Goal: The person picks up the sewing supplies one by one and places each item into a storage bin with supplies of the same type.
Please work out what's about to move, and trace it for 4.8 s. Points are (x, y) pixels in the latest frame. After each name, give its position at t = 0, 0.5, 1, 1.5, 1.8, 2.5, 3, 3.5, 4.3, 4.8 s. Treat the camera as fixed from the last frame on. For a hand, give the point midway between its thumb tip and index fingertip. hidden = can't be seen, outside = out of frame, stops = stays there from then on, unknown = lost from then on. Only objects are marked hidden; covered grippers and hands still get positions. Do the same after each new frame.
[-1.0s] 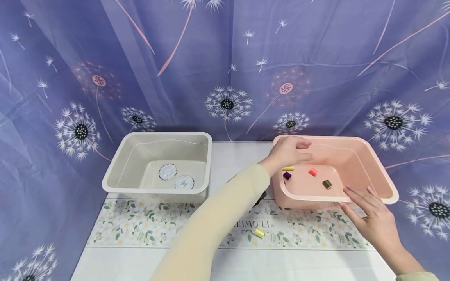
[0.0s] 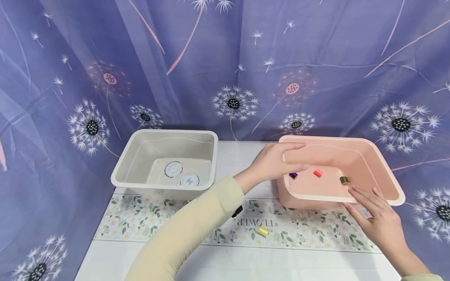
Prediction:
left hand: (308, 154) (299, 160) (284, 172) (270, 182) (266, 190) (263, 207) (264, 217) (263, 224) (264, 226) (266, 229)

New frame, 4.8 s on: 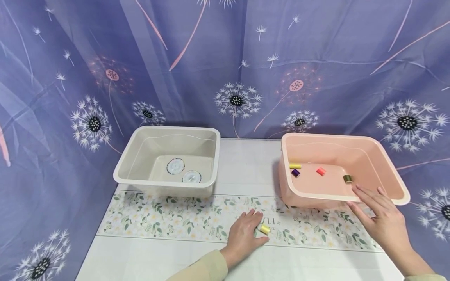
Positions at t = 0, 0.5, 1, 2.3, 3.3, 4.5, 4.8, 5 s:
pale yellow thread spool: (265, 229) (265, 229) (265, 228) (258, 222) (257, 203) (272, 182) (281, 177) (287, 173)
left hand: (268, 227) (269, 226) (270, 226) (262, 221) (262, 203) (278, 183) (286, 178) (292, 175)

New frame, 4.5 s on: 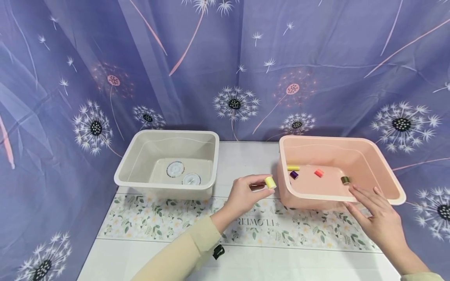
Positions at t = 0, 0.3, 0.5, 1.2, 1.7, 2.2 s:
pale yellow thread spool: (270, 183) (278, 178) (284, 173) (304, 159) (313, 155) (315, 153)
left hand: (275, 184) (284, 179) (290, 176) (309, 161) (319, 157) (320, 157)

